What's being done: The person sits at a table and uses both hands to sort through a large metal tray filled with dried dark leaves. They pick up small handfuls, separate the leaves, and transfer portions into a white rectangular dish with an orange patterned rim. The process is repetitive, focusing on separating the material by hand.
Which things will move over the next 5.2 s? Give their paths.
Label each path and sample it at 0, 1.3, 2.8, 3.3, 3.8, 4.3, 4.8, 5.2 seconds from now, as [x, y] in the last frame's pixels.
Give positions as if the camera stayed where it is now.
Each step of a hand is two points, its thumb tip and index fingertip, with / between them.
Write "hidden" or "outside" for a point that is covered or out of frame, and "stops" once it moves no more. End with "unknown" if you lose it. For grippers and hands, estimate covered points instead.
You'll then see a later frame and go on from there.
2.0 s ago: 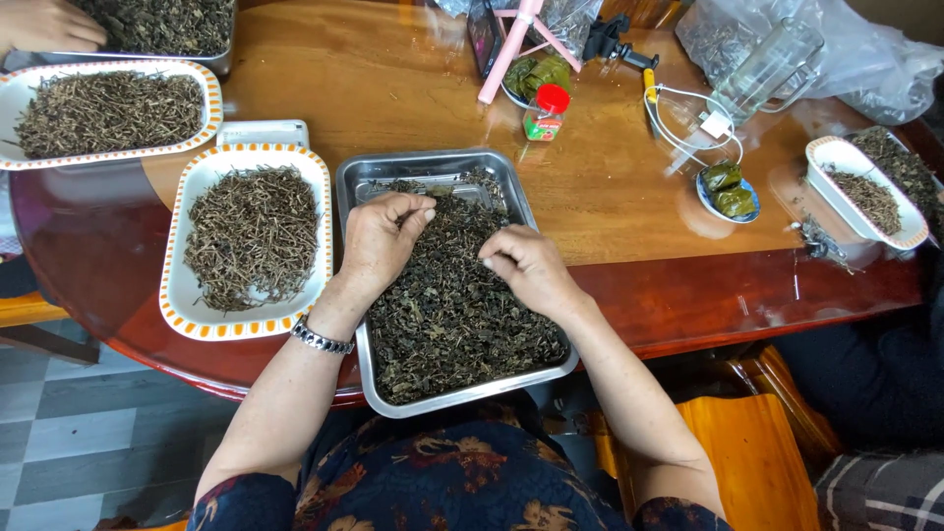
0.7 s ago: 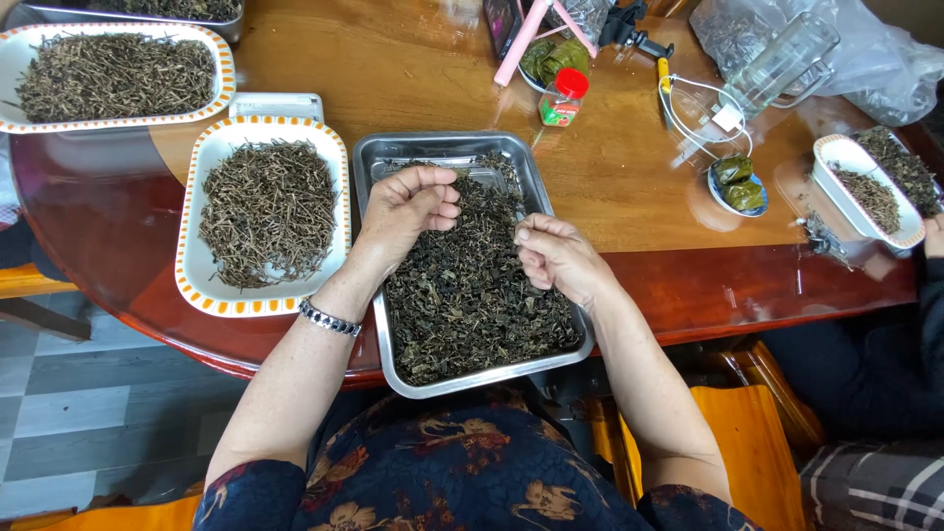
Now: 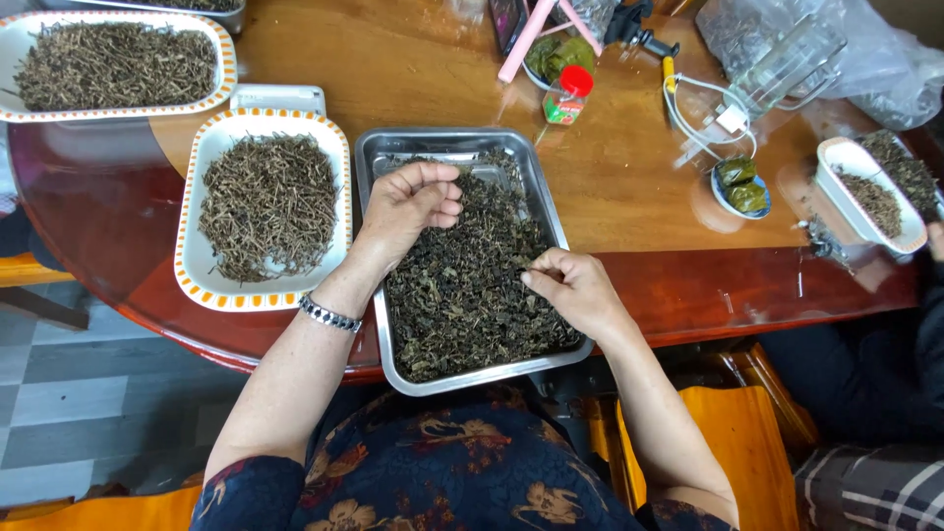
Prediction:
small bunch of dried stems: hidden hidden hidden hidden hidden hidden [558, 220] [503, 239]
left hand: [445, 186]/[457, 172] [445, 183]/[456, 171] [491, 233]/[492, 231] [476, 224]/[476, 231] [490, 238]/[491, 236] [463, 200]/[472, 190] [457, 181]/[474, 173] [476, 201]/[509, 205]
right hand: [526, 277]/[528, 275] [461, 309]/[456, 310] [493, 217]/[502, 226] [500, 201]/[506, 214] [500, 202]/[507, 215] [574, 178]/[566, 187] [594, 176]/[558, 184] [592, 190]/[516, 154]

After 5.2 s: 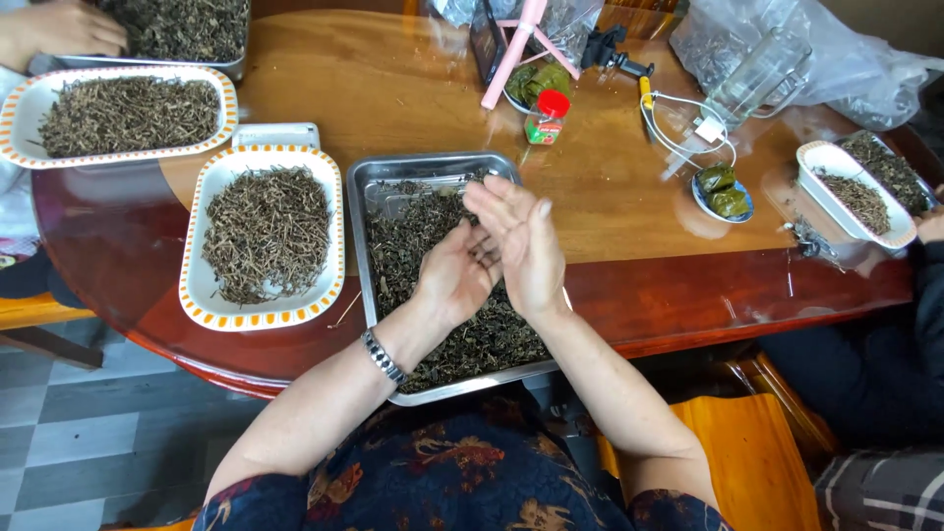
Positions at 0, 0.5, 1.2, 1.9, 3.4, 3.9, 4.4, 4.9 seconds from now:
metal tray of dried dark leaves: [454, 276] [454, 276] [462, 276] [459, 320] [464, 315] stops
small bunch of dried stems: [485, 257] [360, 220] hidden hidden hidden hidden hidden hidden
left hand: [458, 223]/[489, 225] [318, 178]/[360, 174] [381, 243]/[374, 213] [470, 292]/[441, 247] [415, 253]/[419, 253] [456, 278]/[471, 275] [431, 313]/[444, 302] [451, 317]/[455, 304]
right hand: [553, 203]/[486, 177] [577, 246]/[547, 232] [547, 302]/[547, 268] [550, 363]/[562, 321] [546, 358]/[545, 319] [531, 355]/[514, 352] [526, 339]/[519, 339] [514, 327]/[503, 322]

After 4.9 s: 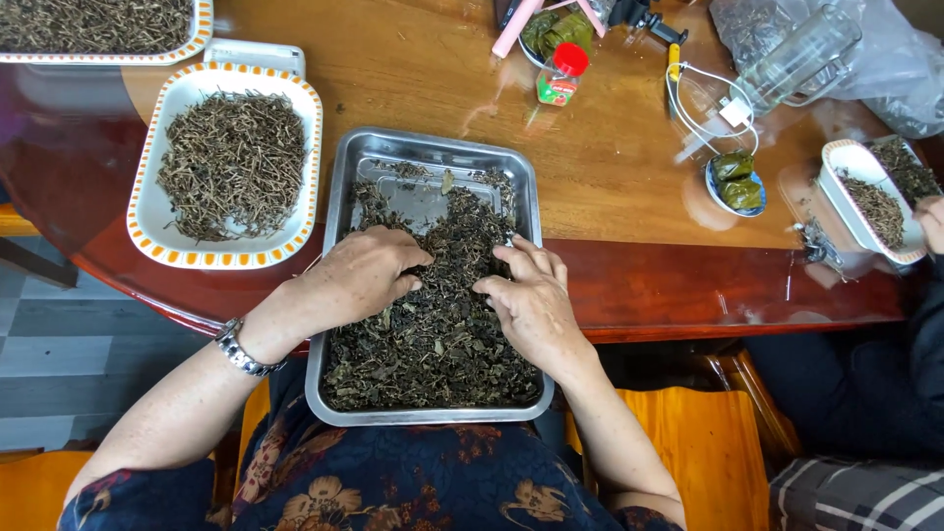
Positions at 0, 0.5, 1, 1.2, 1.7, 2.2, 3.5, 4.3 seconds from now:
left hand: [421, 280]/[429, 266] [421, 289]/[425, 282] [412, 309]/[429, 299] [385, 235]/[391, 226] [383, 177]/[375, 167] [420, 233]/[448, 245] [444, 249]/[465, 242] [401, 339]/[403, 342]
right hand: [490, 297]/[479, 291] [505, 291]/[499, 289] [496, 293]/[473, 268] [518, 244]/[505, 217] [491, 189]/[490, 186] [482, 231]/[461, 230] [476, 277]/[475, 244] [475, 347]/[457, 339]

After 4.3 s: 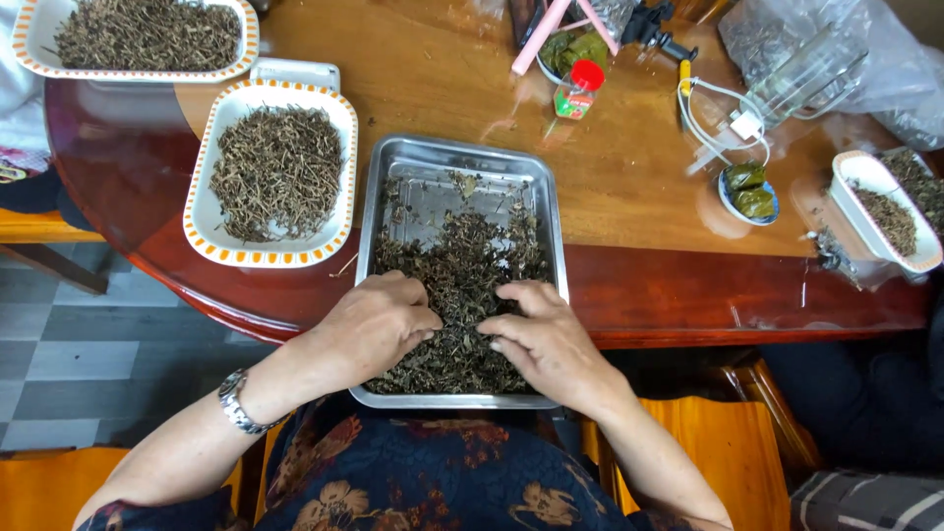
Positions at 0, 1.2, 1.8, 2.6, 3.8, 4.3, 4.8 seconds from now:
left hand: [429, 334]/[430, 338] [426, 280]/[444, 276] [424, 291]/[438, 281] [493, 302]/[499, 262] [415, 314]/[417, 312] [417, 324]/[415, 327] [429, 330]/[433, 325]
right hand: [499, 343]/[482, 334] [525, 272]/[517, 273] [506, 243]/[497, 244] [501, 266]/[502, 255] [476, 198]/[474, 198] [485, 195]/[483, 189] [521, 198]/[519, 199]

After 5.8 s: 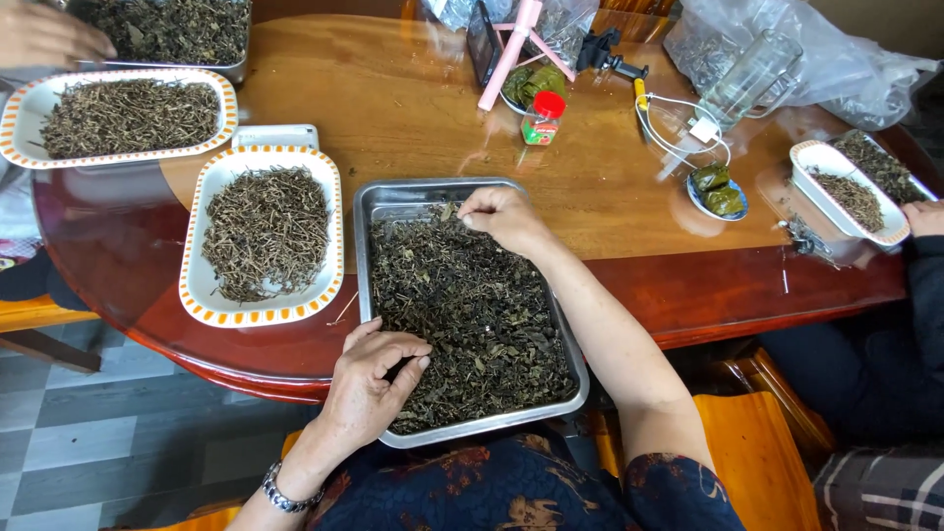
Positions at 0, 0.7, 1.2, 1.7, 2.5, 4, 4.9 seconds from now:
left hand: [427, 361]/[429, 354] [427, 363]/[430, 357] [428, 365]/[431, 356] [406, 287]/[409, 278] [443, 348]/[446, 349] [433, 361]/[437, 352] [414, 326]/[426, 321]
right hand: [463, 220]/[458, 217] [474, 224]/[470, 226] [483, 214]/[489, 218] [511, 252]/[514, 248] [498, 283]/[485, 273] [422, 241]/[420, 235] [480, 249]/[480, 258]

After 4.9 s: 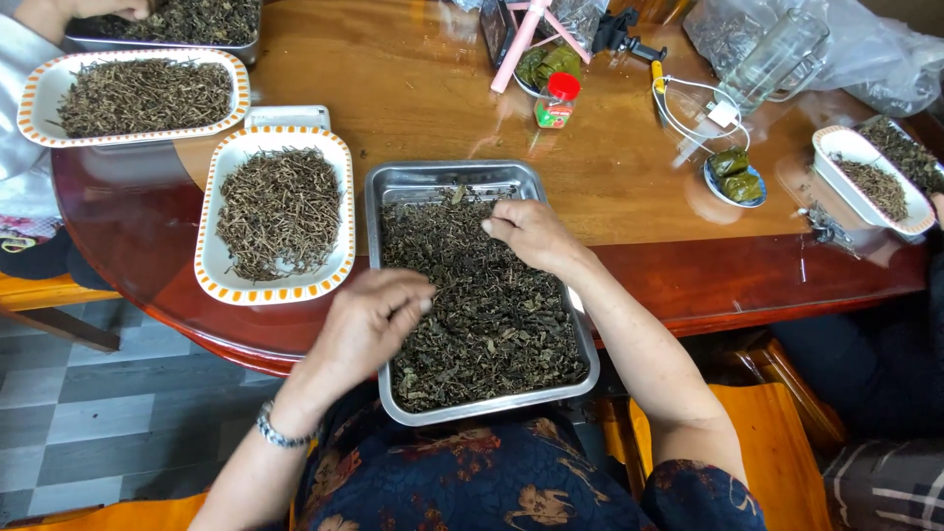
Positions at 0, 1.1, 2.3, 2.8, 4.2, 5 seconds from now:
left hand: [426, 304]/[438, 299] [464, 255]/[471, 256] [482, 228]/[479, 235] [419, 235]/[423, 235] [438, 204]/[446, 191] [472, 234]/[464, 240]
right hand: [492, 230]/[492, 240] [510, 356]/[515, 350] [521, 371]/[524, 364] stops

